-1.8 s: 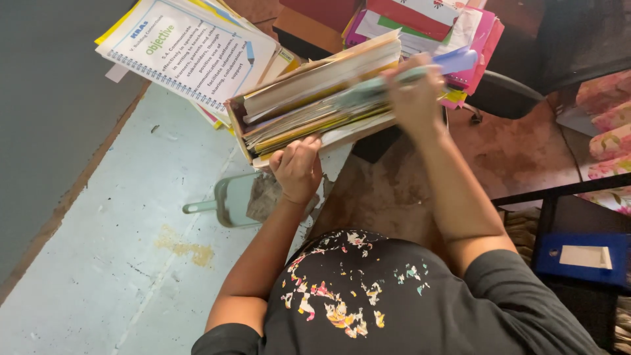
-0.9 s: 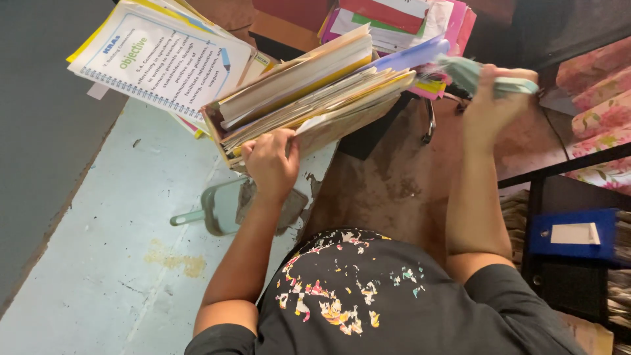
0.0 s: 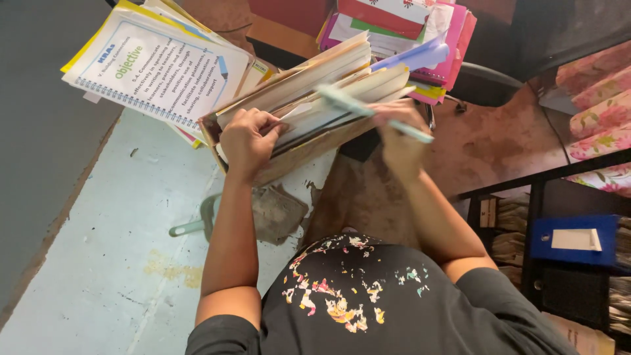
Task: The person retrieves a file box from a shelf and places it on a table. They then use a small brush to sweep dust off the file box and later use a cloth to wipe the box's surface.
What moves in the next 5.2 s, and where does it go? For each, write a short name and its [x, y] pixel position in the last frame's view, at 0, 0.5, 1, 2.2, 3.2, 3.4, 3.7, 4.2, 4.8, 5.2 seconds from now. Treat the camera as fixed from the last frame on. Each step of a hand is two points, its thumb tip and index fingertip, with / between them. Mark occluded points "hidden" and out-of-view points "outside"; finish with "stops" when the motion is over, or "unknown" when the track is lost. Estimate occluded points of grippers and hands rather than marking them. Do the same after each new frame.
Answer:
cardboard file box with papers: [306, 110] [304, 109] [304, 108] [308, 90] [307, 97] [307, 97] [307, 97] [307, 97] [307, 97] hidden
mint green hand brush: [357, 106] [351, 126] [456, 79] [282, 154] [401, 133] [379, 138] [332, 169] [253, 322] outside outside
left hand: [283, 130]/[278, 127] [283, 129]/[274, 127] [278, 133]/[275, 130] [266, 131]/[279, 122] [289, 175]/[271, 150] [285, 197]/[261, 179] [283, 242]/[256, 234] outside outside outside
right hand: [376, 112]/[377, 119] [380, 124]/[381, 136] [476, 82]/[477, 86] [299, 162]/[300, 164] [407, 146]/[414, 142] [385, 152]/[391, 148] [337, 188]/[341, 183] [265, 334]/[263, 334] outside outside

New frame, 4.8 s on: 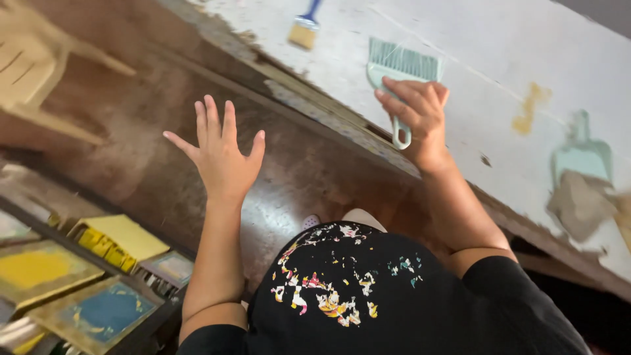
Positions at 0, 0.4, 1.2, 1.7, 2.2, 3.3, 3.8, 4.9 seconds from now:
mint green hand brush: [400, 75] outside outside outside outside [222, 73] [253, 139] [461, 284]
brown cloth: hidden hidden hidden outside outside [106, 28] [170, 57] [543, 284]
blue-handled paintbrush: [307, 22] [307, 22] [307, 22] [307, 22] [307, 22] [307, 22] [307, 22] [398, 152]
left hand: [259, 131]/[229, 103] [154, 119]/[105, 87] [43, 88]/outside [54, 78]/[6, 48] [90, 9]/outside [188, 80]/[178, 61] [241, 92]/[230, 93] [402, 174]/[408, 149]
right hand: [388, 104]/[378, 95] [245, 43]/[232, 33] outside [126, 3]/[130, 2] outside [181, 104]/[202, 97] [240, 137]/[243, 138] [471, 285]/[474, 260]

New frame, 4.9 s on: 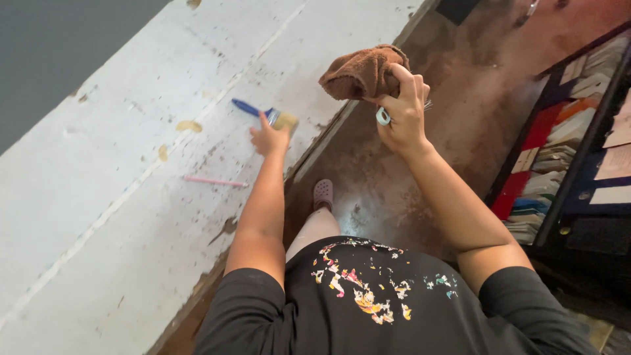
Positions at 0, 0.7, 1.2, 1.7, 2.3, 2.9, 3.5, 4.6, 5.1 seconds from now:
mint green hand brush: [384, 115] [338, 80] [449, 1] outside outside outside outside outside outside
brown cloth: [363, 75] [300, 21] outside outside outside outside outside outside outside
blue-handled paintbrush: [269, 115] [278, 76] outside outside outside outside outside outside outside
left hand: [285, 125]/[261, 113] [307, 96]/[290, 80] outside [395, 2]/outside outside outside outside outside outside
right hand: [387, 106]/[362, 98] [337, 70]/[327, 70] outside outside outside outside outside outside outside

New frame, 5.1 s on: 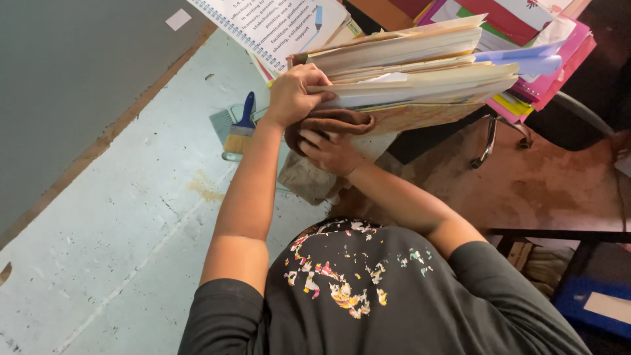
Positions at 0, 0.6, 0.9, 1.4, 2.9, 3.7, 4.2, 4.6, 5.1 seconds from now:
brown cloth: [327, 126] [407, 112] [380, 106] [470, 107] [351, 130] [423, 111] [383, 114] [371, 104] [369, 114]
left hand: [333, 96]/[327, 90] [332, 92]/[327, 86] [334, 90]/[326, 82] [350, 90]/[355, 97] [362, 106]/[355, 97] [361, 105]/[358, 103] [361, 105]/[359, 103] [351, 86]/[356, 83] [321, 57]/[313, 56]
right hand: [308, 150]/[305, 144] [402, 113]/[416, 112] [359, 121]/[366, 112] [478, 105]/[500, 96] [341, 151]/[334, 137] [406, 120]/[425, 109] [367, 129]/[373, 118] [349, 122]/[351, 105] [340, 129]/[349, 110]

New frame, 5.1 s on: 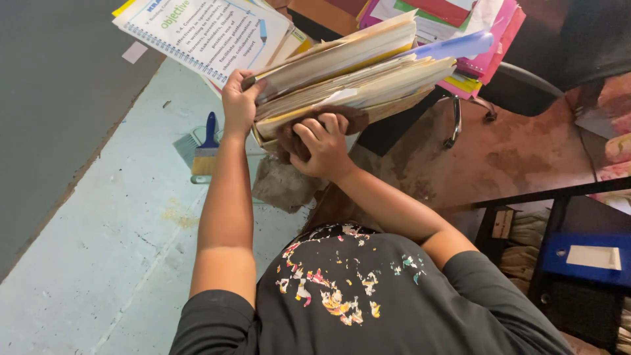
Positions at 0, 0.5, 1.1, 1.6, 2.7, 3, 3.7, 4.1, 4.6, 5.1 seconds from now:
cardboard file box with papers: [343, 84] [338, 82] [319, 74] [322, 81] [338, 83] [335, 87] [331, 106] [333, 102] [344, 64] [352, 58]
brown cloth: [317, 130] [318, 125] [322, 112] [341, 108] [374, 101] [377, 108] [371, 126] [371, 105] [381, 47] [403, 73]
left hand: [265, 80]/[257, 81] [259, 90]/[253, 86] [253, 121]/[248, 117] [286, 140]/[263, 139] [320, 80]/[305, 64] [306, 81]/[295, 66] [305, 109]/[293, 92] [309, 102]/[297, 81] [320, 68]/[305, 46] [326, 59]/[304, 42]
right hand: [292, 149]/[296, 130] [294, 153]/[295, 129] [310, 131]/[311, 114] [328, 128]/[330, 114] [355, 120]/[383, 82] [366, 122]/[386, 91] [364, 151]/[371, 109] [361, 132]/[366, 97] [377, 76]/[377, 40] [397, 99]/[400, 70]

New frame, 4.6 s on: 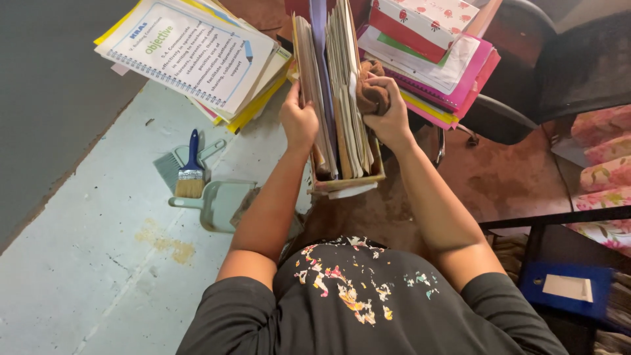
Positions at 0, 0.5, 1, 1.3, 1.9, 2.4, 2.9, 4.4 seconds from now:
cardboard file box with papers: [335, 104] [343, 100] [353, 94] [358, 106] [352, 117] [351, 96] [353, 86] [367, 90]
brown cloth: [371, 91] [391, 116] [350, 154] [386, 157] [288, 172] [316, 159] [310, 84] [335, 108]
left hand: [311, 104]/[298, 83] [317, 97]/[297, 79] [330, 140]/[340, 136] [339, 155]/[345, 147] [295, 198]/[270, 136] [324, 166]/[306, 141] [318, 80]/[308, 81] [340, 121]/[333, 107]
right hand: [367, 116]/[367, 85] [386, 139]/[388, 113] [319, 188]/[319, 173] [362, 194]/[362, 173] [299, 184]/[285, 145] [338, 136]/[332, 111] [346, 129]/[339, 107] [352, 119]/[350, 105]

